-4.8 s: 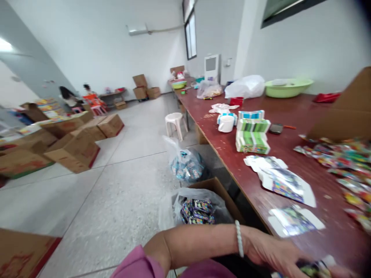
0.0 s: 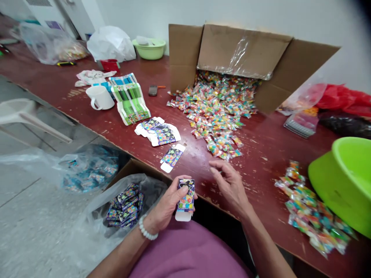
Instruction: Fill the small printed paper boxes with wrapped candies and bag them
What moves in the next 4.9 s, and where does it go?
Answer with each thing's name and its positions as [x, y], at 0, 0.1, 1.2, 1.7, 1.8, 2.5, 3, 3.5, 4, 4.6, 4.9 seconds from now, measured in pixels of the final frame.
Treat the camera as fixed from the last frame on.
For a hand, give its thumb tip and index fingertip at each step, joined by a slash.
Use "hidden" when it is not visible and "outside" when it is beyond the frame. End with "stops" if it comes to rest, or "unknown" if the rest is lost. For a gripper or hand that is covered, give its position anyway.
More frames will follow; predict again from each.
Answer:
small purple printed paper box: [185, 198] [186, 199] [166, 198] [175, 194] [175, 195] [173, 203] [174, 200] [150, 197] hidden hidden hidden
small purple printed paper box: [173, 158] [173, 158] [173, 158] [173, 158] [173, 158] [173, 158] [173, 158] [173, 158] [174, 155] [183, 193] [179, 191]
colorful wrapped candy: hidden [219, 168] [192, 179] [179, 184] hidden hidden hidden hidden hidden hidden hidden
left hand: [188, 186]/[190, 181] [190, 187]/[192, 181] [168, 209]/[175, 193] [178, 206]/[186, 184] [177, 208]/[186, 184] [173, 179]/[183, 189] [172, 177]/[185, 182] [150, 178]/[158, 183] [175, 160]/[166, 155] [191, 207]/[196, 200] [192, 203]/[188, 207]
right hand: [212, 169]/[208, 165] [194, 190]/[192, 175] [196, 176]/[193, 173] [187, 182]/[181, 180] [191, 176]/[189, 174] [182, 188]/[178, 188] [179, 184]/[181, 188] [175, 192]/[174, 181] [195, 177]/[195, 175] [191, 175]/[189, 173] [186, 176]/[184, 167]

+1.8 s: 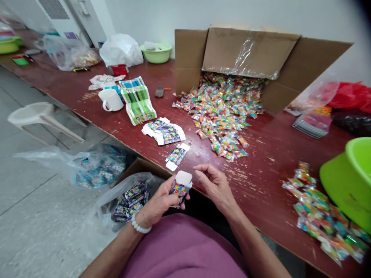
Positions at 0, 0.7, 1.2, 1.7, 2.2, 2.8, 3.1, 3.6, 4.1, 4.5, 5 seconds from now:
small purple printed paper box: [180, 191] [178, 197] [179, 195] [156, 192] hidden hidden hidden hidden hidden hidden hidden
small purple printed paper box: [177, 156] [177, 156] [177, 156] [177, 156] [179, 153] [187, 190] [184, 188] [183, 180] [185, 187] [185, 190] [181, 192]
left hand: [181, 203]/[191, 181] [179, 175]/[188, 186] [177, 173]/[190, 179] [157, 174]/[164, 179] [181, 158]/[171, 154] [195, 202]/[200, 196] [196, 198]/[193, 203] [193, 186]/[189, 182] [187, 182]/[183, 171] [189, 183]/[186, 178] [180, 169]/[193, 185]
right hand: [196, 173]/[193, 171] [187, 183]/[183, 183] [184, 180]/[186, 184] [180, 188]/[179, 178] [200, 175]/[199, 174] [196, 171]/[193, 170] [191, 172]/[189, 164] [191, 173]/[189, 179] [190, 175]/[189, 173] [191, 174]/[192, 163] [191, 179]/[192, 181]

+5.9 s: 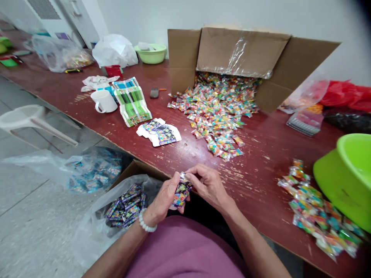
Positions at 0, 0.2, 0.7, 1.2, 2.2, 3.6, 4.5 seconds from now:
small purple printed paper box: [181, 194] [181, 195] [182, 198] [184, 191] [163, 188] [179, 197] [176, 198]
left hand: [180, 174]/[190, 195] [180, 174]/[193, 189] [186, 178]/[195, 182] [180, 171]/[188, 168] [166, 190]/[162, 181] [183, 179]/[190, 184] [181, 174]/[191, 176]
right hand: [187, 175]/[185, 179] [189, 180]/[183, 182] [190, 184]/[190, 189] [191, 177]/[187, 179] [194, 183]/[192, 182] [191, 181]/[190, 177] [184, 188]/[182, 189]

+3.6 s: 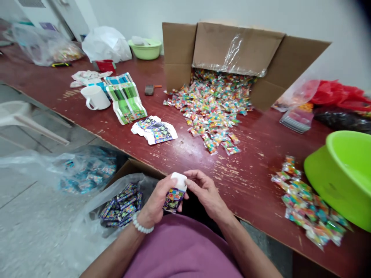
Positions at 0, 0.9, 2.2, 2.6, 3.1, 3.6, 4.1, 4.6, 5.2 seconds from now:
small purple printed paper box: [174, 196] [172, 197] [134, 193] hidden hidden hidden hidden hidden hidden
small purple printed paper box: hidden hidden hidden hidden [161, 140] [180, 156] [184, 169] [185, 170] [191, 172]
left hand: [179, 177]/[186, 183] [177, 173]/[187, 175] [137, 182]/[139, 179] [162, 141]/[157, 131] [165, 147]/[155, 135] [181, 165]/[170, 153] [191, 177]/[191, 172] [196, 178]/[195, 184] [180, 148]/[175, 141]
right hand: [187, 180]/[186, 175] [180, 186]/[178, 187] [163, 194]/[170, 165] [181, 174]/[178, 170] [184, 170]/[181, 165] [188, 162]/[190, 156] [195, 162]/[191, 161] [192, 169]/[192, 166] [199, 164]/[204, 165]

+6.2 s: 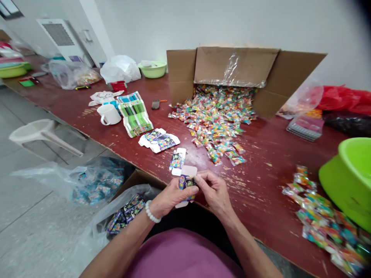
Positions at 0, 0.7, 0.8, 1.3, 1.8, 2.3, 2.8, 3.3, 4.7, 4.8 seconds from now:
small purple printed paper box: [186, 186] [189, 194] [189, 194] [186, 195] [189, 196] [192, 203] [169, 230] [173, 183] [172, 183] [170, 182]
colorful wrapped candy: hidden hidden hidden hidden hidden hidden [217, 161] [198, 175] [190, 182] [191, 182]
left hand: [199, 189]/[196, 185] [189, 181]/[190, 178] [189, 180]/[191, 179] [185, 173]/[195, 181] [191, 176]/[200, 181] [195, 187]/[196, 185] [170, 233]/[177, 219] [182, 181]/[179, 178] [185, 180]/[180, 176] [181, 178]/[177, 175]
right hand: [197, 177]/[195, 183] [196, 176]/[196, 178] [196, 177]/[196, 171] [195, 178]/[195, 185] [196, 179]/[198, 184] [208, 168]/[206, 171] [217, 161]/[219, 165] [203, 177]/[203, 177] [191, 186]/[190, 189] [192, 185]/[192, 188]

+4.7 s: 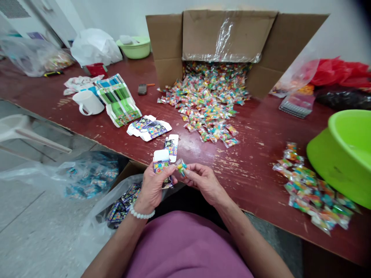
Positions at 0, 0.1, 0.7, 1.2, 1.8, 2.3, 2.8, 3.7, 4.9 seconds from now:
small purple printed paper box: [163, 170] [161, 169] [175, 178] [171, 188] [170, 191] [168, 190] [104, 202] hidden hidden
small purple printed paper box: [171, 147] [171, 147] [171, 147] [171, 147] [171, 147] [171, 147] [171, 147] [173, 146] [177, 198]
left hand: [177, 165]/[171, 162] [172, 164]/[168, 162] [185, 184]/[186, 176] [173, 168]/[182, 175] [170, 165]/[183, 172] [173, 169]/[182, 164] [103, 185]/[109, 182] [175, 152]/[167, 143] [183, 204]/[195, 201]
right hand: [183, 171]/[183, 174] [184, 170]/[185, 173] [188, 172]/[182, 171] [185, 165]/[183, 160] [175, 179]/[172, 180] [173, 183]/[171, 180] [190, 166]/[191, 162] [193, 167]/[190, 167] [187, 171]/[183, 169]

